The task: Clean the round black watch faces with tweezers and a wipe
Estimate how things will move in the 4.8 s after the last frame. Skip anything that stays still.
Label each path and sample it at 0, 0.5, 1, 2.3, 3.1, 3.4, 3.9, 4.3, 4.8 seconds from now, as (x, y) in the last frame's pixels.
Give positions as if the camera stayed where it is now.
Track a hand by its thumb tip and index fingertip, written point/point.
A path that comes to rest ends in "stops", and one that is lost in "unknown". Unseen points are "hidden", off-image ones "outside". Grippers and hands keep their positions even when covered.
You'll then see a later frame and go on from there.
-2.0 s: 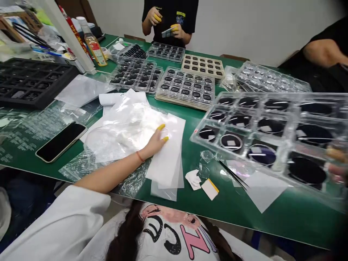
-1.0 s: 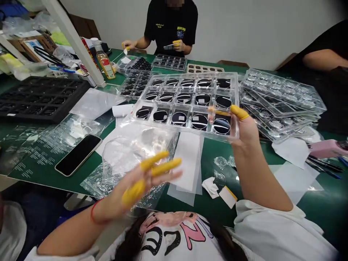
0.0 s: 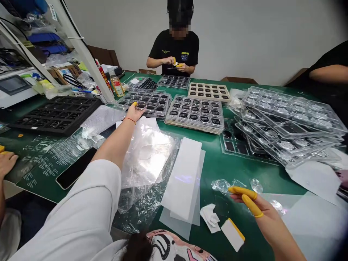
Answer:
clear tray of silver-backed watches: (291, 109) (291, 109) (291, 109) hidden (286, 107) (232, 103) (195, 126) (194, 128) (194, 129)
small white wipe: (210, 217) (209, 211) (226, 181) (236, 173) (236, 174) (236, 176) (233, 176) (238, 176) (241, 180)
left hand: (137, 98)/(140, 99) (171, 182)/(175, 168) (190, 215)/(191, 193) unknown
right hand: (241, 197)/(233, 192) (217, 225)/(209, 218) (236, 182)/(228, 177) (227, 176)/(224, 173) (227, 175)/(219, 172) (226, 176)/(219, 172) (229, 176)/(223, 177) (233, 171)/(229, 168) (218, 150)/(217, 148)

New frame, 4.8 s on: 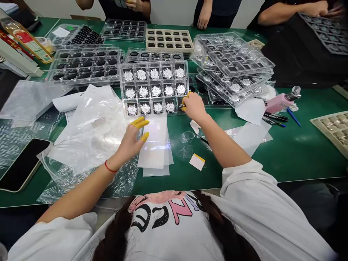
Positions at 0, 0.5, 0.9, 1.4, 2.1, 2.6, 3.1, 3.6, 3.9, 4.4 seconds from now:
small white wipe: (195, 126) (195, 126) (195, 126) (195, 126) (162, 146) (162, 140) (168, 143) (172, 156) (166, 178) (182, 177)
round black watch: (183, 106) (169, 140) (169, 146) (160, 138) (161, 146) (161, 143) (165, 141) (166, 157) (163, 167) (150, 176)
small clear protective film: hidden (169, 140) (169, 145) (181, 140) hidden hidden hidden hidden hidden hidden
left hand: (150, 133)/(149, 123) (176, 148)/(172, 130) (174, 153)/(172, 132) (169, 145)/(163, 131) (170, 153)/(167, 137) (170, 150)/(164, 136) (174, 151)/(167, 136) (176, 169)/(168, 148) (174, 182)/(164, 156) (158, 187)/(151, 166)
right hand: (182, 107)/(181, 106) (173, 139)/(171, 136) (170, 142)/(169, 138) (181, 139)/(183, 141) (162, 148)/(160, 148) (162, 142)/(160, 141) (171, 139)/(170, 138) (174, 153)/(170, 150) (170, 175)/(165, 172) (179, 170)/(172, 167)

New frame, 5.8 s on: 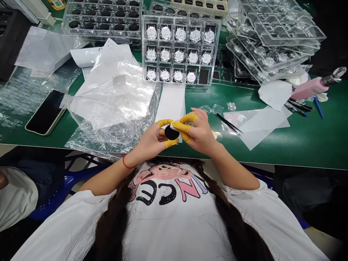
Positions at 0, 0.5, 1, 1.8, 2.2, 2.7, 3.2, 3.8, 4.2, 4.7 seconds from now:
small white wipe: (175, 126) (179, 136) (201, 121) stops
round black watch: (172, 132) (171, 129) (93, 112) (83, 98) (92, 115) (83, 139) (102, 155) (140, 157) (173, 129) (179, 119)
clear sheet of printed films: hidden hidden (119, 139) (128, 139) (131, 139) (128, 145) (140, 173) (169, 163) (192, 144) (226, 105)
left hand: (178, 142)/(174, 125) (176, 138)/(173, 122) (110, 117)/(91, 105) (101, 109)/(80, 89) (112, 126)/(89, 105) (101, 143)/(79, 129) (117, 157)/(98, 150) (153, 162)/(136, 150) (182, 136)/(172, 121) (186, 128)/(179, 111)
right hand: (180, 128)/(172, 126) (184, 138)/(177, 138) (130, 142)/(126, 138) unknown

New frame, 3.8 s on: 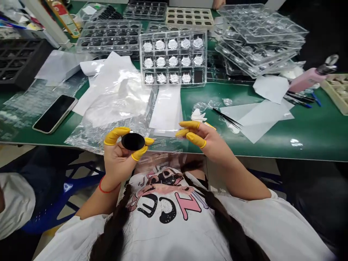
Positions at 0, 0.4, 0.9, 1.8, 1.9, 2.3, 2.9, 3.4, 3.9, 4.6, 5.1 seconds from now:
round black watch: (133, 141) (166, 115) (172, 108) (142, 108) (142, 108) (158, 119) (162, 121) (174, 132) (177, 135) stops
clear sheet of printed films: (163, 149) (186, 131) (214, 85) (176, 125) (176, 128) (180, 133) (179, 137) hidden hidden hidden hidden
round clear film with white text: hidden hidden hidden hidden hidden hidden (189, 131) (182, 130) (177, 134) stops
left hand: (147, 149)/(129, 133) (176, 124)/(165, 108) (180, 117)/(171, 99) (158, 119)/(137, 95) (159, 120)/(140, 95) (168, 130)/(158, 110) (170, 126)/(163, 117) (180, 141)/(177, 126) (182, 143)/(180, 128) stops
right hand: (184, 133)/(179, 126) (201, 123)/(199, 116) (235, 108)/(237, 97) (196, 100)/(194, 88) (195, 108)/(191, 99) (193, 130)/(192, 120) (193, 132)/(193, 132) (186, 122)/(191, 129) (178, 127)/(182, 130) stops

